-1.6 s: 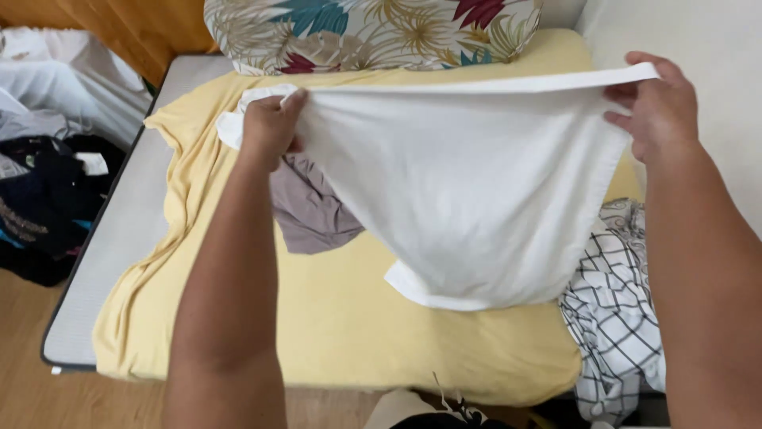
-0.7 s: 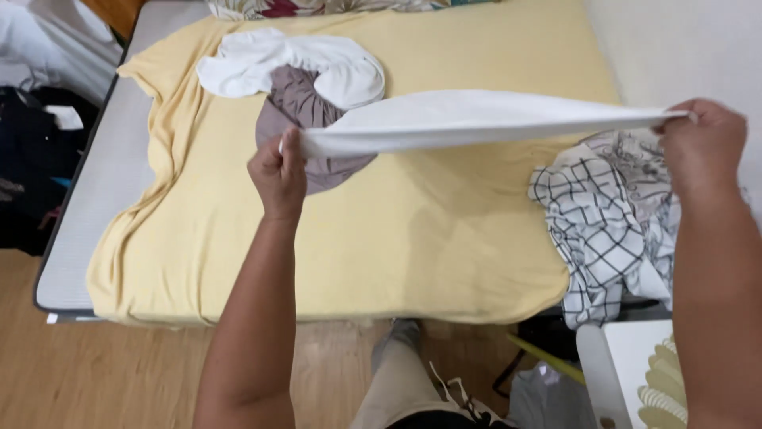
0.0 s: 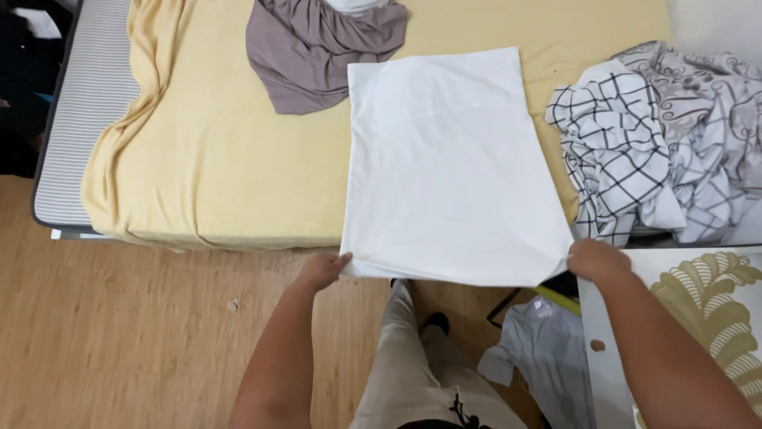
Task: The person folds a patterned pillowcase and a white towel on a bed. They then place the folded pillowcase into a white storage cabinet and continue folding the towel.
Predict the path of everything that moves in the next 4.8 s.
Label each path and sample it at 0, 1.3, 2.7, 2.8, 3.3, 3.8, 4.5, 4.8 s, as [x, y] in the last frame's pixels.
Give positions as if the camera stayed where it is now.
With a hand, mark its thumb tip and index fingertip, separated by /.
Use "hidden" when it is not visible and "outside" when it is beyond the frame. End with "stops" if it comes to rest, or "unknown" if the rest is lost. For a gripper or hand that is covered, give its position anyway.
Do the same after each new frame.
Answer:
plain white pillowcase: [450, 169] [463, 118] [463, 44] [476, 21] [540, 6] [564, 68] outside outside
left hand: [348, 253]/[338, 272] [452, 67]/[453, 61] outside outside outside outside outside [398, 36]/[397, 32]
right hand: [574, 261]/[573, 259] [530, 79]/[533, 82] [549, 72]/[553, 72] [579, 44]/[582, 39] outside outside outside [607, 10]/[606, 7]

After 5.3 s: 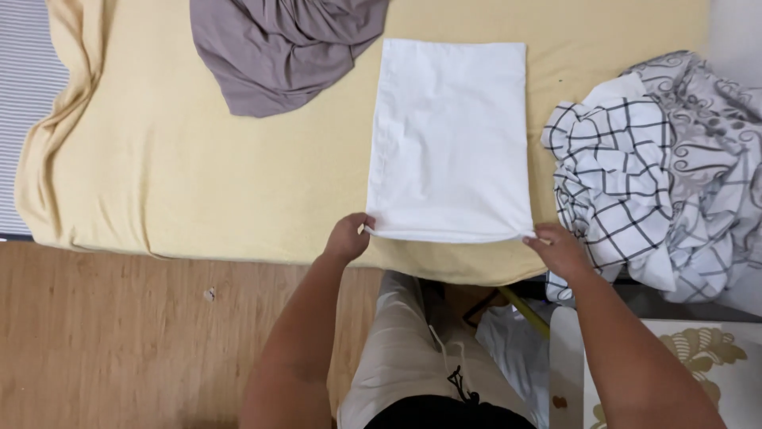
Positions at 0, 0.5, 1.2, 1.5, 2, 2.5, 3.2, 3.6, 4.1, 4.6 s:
left hand: [366, 231]/[370, 228] [377, 196]/[379, 193] [393, 173]/[371, 155] [391, 184]/[370, 163] [384, 194]/[363, 176] [442, 182]/[447, 165] [432, 164]/[423, 140] [457, 117]/[457, 89] [429, 97]/[431, 74] [411, 97]/[415, 88]
right hand: [526, 240]/[535, 230] [527, 195]/[529, 201] [520, 156]/[525, 158] [520, 193]/[541, 176] [522, 197]/[547, 177] [460, 186]/[455, 167] [503, 159]/[510, 140] [466, 105]/[469, 82] [501, 92]/[502, 72] [523, 105]/[518, 97]

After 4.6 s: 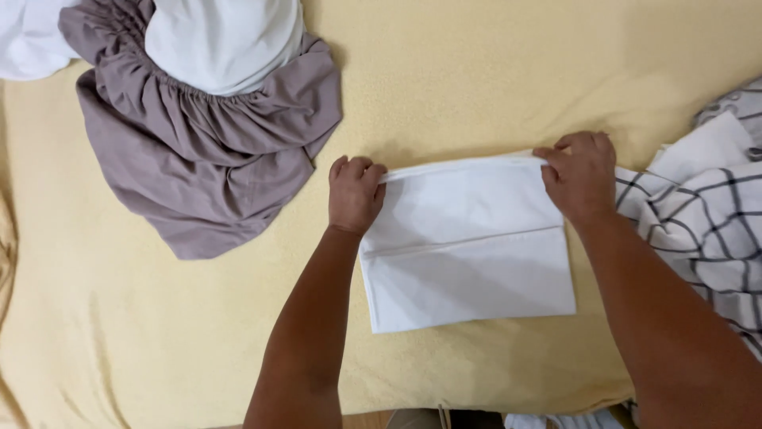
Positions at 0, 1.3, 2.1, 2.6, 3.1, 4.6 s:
plain white pillowcase: [467, 241] [481, 266] [477, 259] [482, 256] [464, 259] [433, 214]
left hand: [382, 184]/[385, 173] [471, 254]/[480, 229] [539, 251]/[530, 205] [463, 240]/[441, 201] [397, 272]/[389, 242] [446, 307]/[433, 286]
right hand: [548, 167]/[539, 157] [518, 244]/[513, 230] [566, 218]/[615, 190] [503, 229]/[526, 197] [549, 243]/[577, 228] [469, 236]/[471, 229]

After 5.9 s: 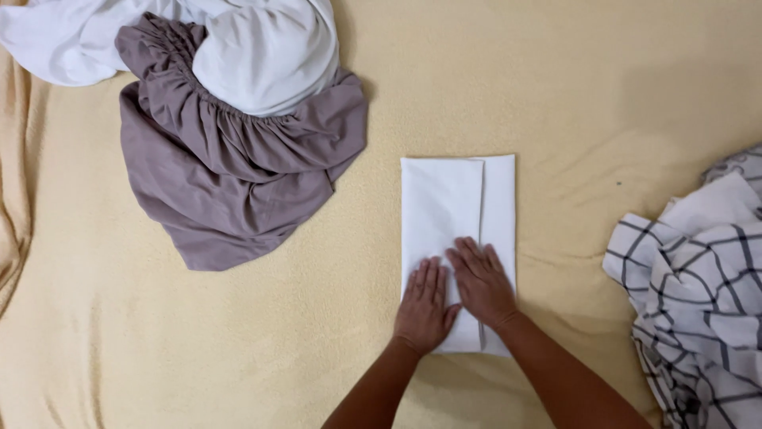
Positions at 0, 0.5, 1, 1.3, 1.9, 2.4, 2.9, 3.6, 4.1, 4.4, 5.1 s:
plain white pillowcase: [458, 238] [461, 246] [464, 247] [464, 239] [462, 289] [463, 291] [462, 294] [459, 299] [461, 297] [458, 321] outside
left hand: [458, 300]/[441, 267] [459, 222]/[459, 192] [444, 177]/[442, 144] [481, 250]/[473, 248] [386, 263]/[425, 267] [427, 269]/[424, 272] [416, 269]/[415, 263] [440, 297]/[438, 270] [422, 315]/[406, 289] [431, 336]/[416, 314] outside
right hand: [459, 273]/[452, 248] [475, 197]/[468, 176] [469, 179]/[471, 156] [473, 175]/[475, 162] [499, 302]/[477, 295] [509, 296]/[525, 287] [503, 312]/[510, 310] [451, 293]/[453, 262] [484, 305]/[512, 277] [494, 320]/[513, 300] outside

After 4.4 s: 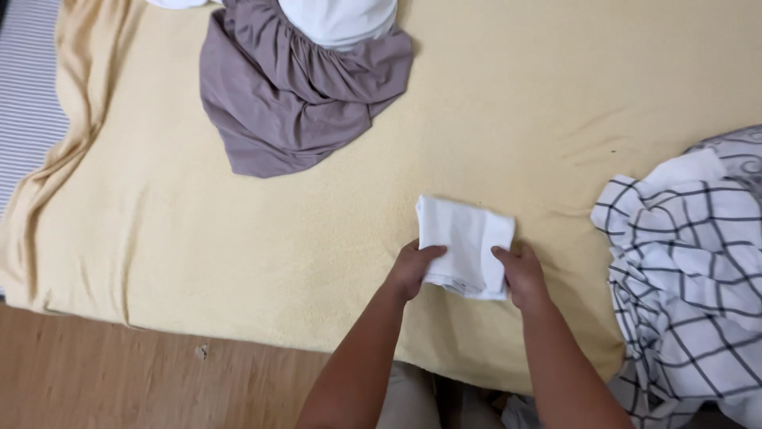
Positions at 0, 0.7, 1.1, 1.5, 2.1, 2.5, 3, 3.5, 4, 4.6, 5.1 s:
plain white pillowcase: [464, 247] outside outside outside outside hidden hidden hidden hidden hidden hidden
left hand: [441, 246]/[429, 235] outside outside [660, 357]/outside outside unknown
right hand: [495, 250]/[513, 243] outside outside outside unknown

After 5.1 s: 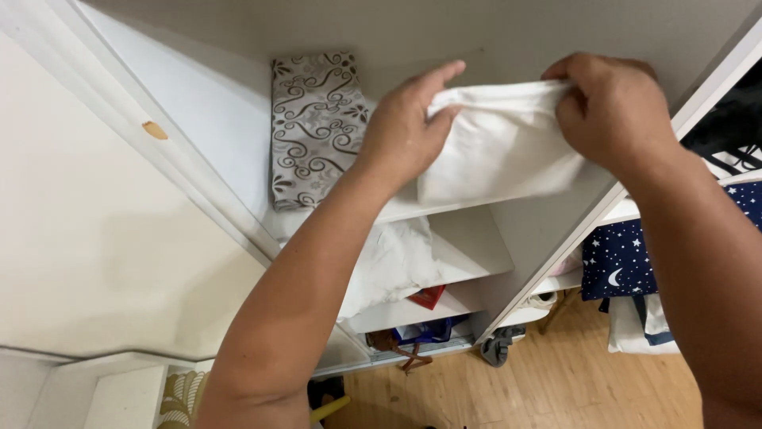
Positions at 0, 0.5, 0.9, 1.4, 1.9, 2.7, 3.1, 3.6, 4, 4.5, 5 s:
plain white pillowcase: [500, 141] [479, 152] [483, 135] [482, 146] [495, 183] [495, 183] hidden hidden hidden hidden hidden
left hand: [457, 115]/[463, 72] [460, 138]/[459, 113] [485, 144]/[469, 118] [491, 161]/[467, 136] [495, 209]/[487, 183] outside unknown
right hand: [568, 95]/[554, 80] [500, 131]/[496, 112] [496, 138]/[508, 114] [508, 146]/[512, 133] [516, 204]/[507, 185] outside unknown

